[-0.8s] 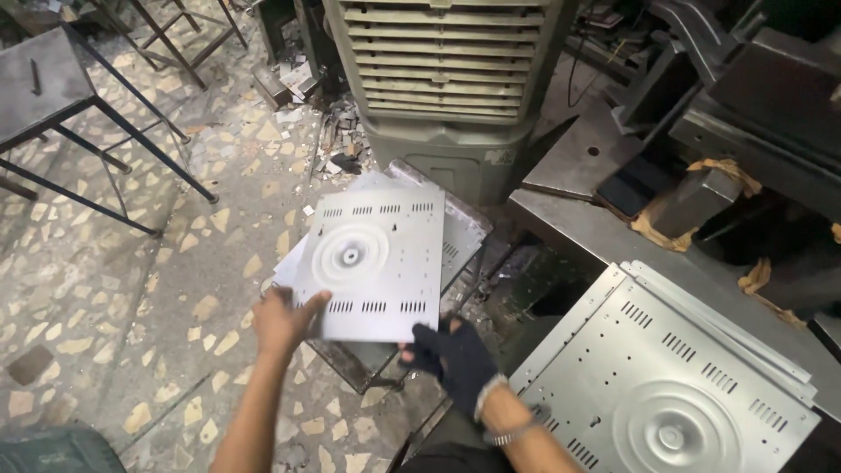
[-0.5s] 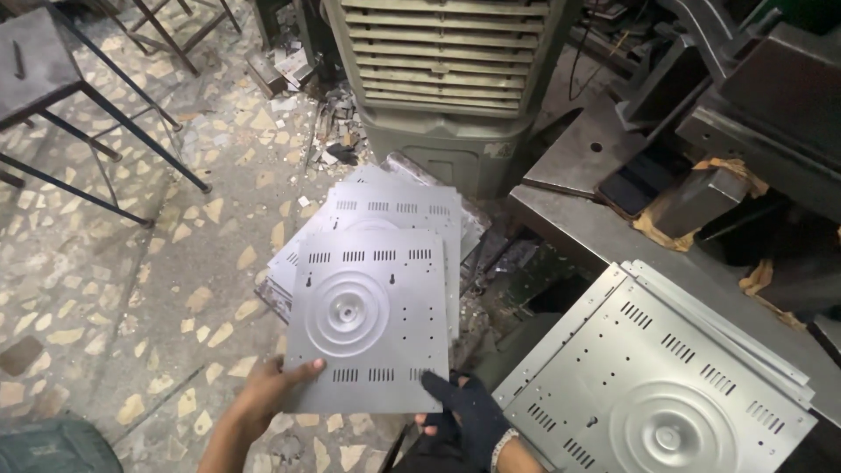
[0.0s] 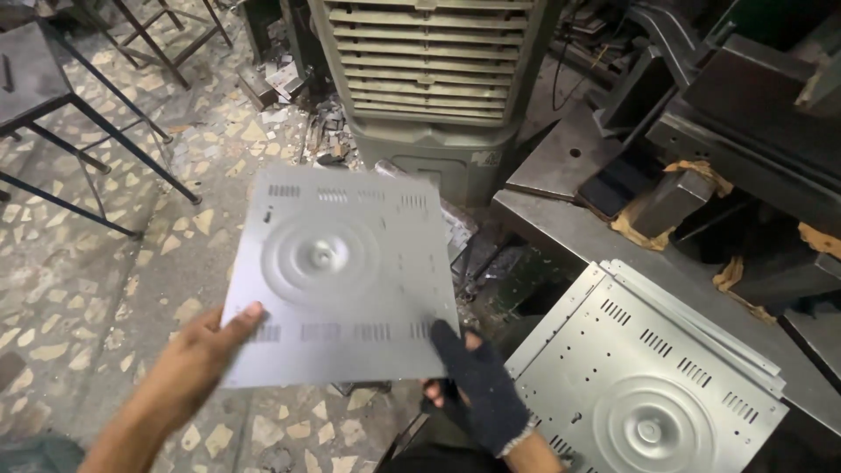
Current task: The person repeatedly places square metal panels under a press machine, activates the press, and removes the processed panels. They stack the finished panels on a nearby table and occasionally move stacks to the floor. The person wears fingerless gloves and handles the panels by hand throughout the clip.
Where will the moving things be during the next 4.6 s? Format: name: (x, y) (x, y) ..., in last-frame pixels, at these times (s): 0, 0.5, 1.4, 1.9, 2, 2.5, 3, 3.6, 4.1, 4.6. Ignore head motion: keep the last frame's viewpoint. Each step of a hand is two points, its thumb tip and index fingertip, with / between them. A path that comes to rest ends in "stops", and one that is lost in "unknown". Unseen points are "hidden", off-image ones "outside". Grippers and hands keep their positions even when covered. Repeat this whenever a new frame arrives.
square vented metal panel: (344, 269) (292, 250) (292, 259) (762, 285) outside (783, 266) (778, 261) (739, 281) (791, 353) outside
left hand: (253, 309)/(256, 307) (322, 283)/(291, 259) (238, 315)/(237, 291) (659, 290)/(659, 251) (753, 295)/(742, 261) (768, 386)/(792, 335) outside/(812, 322) (742, 356)/(738, 353) (685, 266)/(775, 277) (780, 249)/(762, 228)
right hand: (439, 328)/(425, 346) (568, 374)/(543, 366) (570, 432)/(545, 424) (748, 429)/outside outside (815, 380)/outside (785, 370)/outside (707, 433)/(721, 414) outside outside

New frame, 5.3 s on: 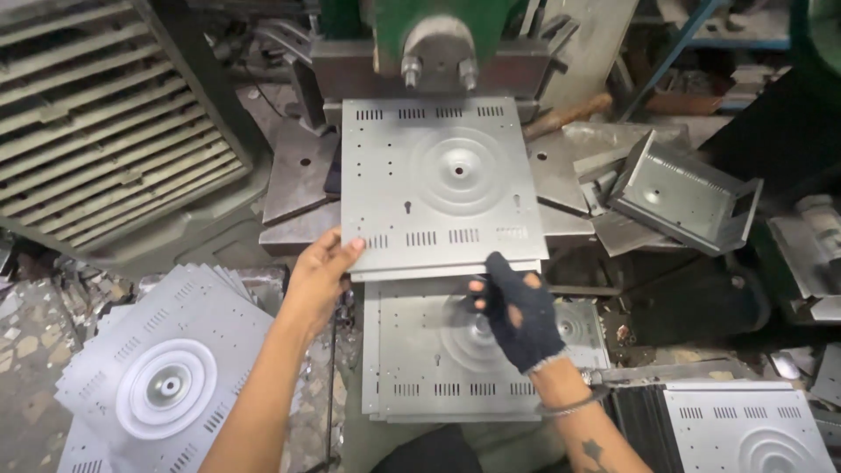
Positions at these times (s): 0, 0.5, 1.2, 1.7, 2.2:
square vented metal panel: (440, 181) (463, 334) stops
square vented metal panel: (181, 376) (156, 387) (175, 377) (164, 377) (272, 261)
left hand: (360, 240)/(361, 228) (237, 356)/(193, 345) outside outside (191, 392)/(205, 355)
right hand: (495, 282)/(490, 266) (515, 369)/(491, 383) (499, 360)/(476, 372) (487, 363)/(465, 375) (461, 378)/(433, 372)

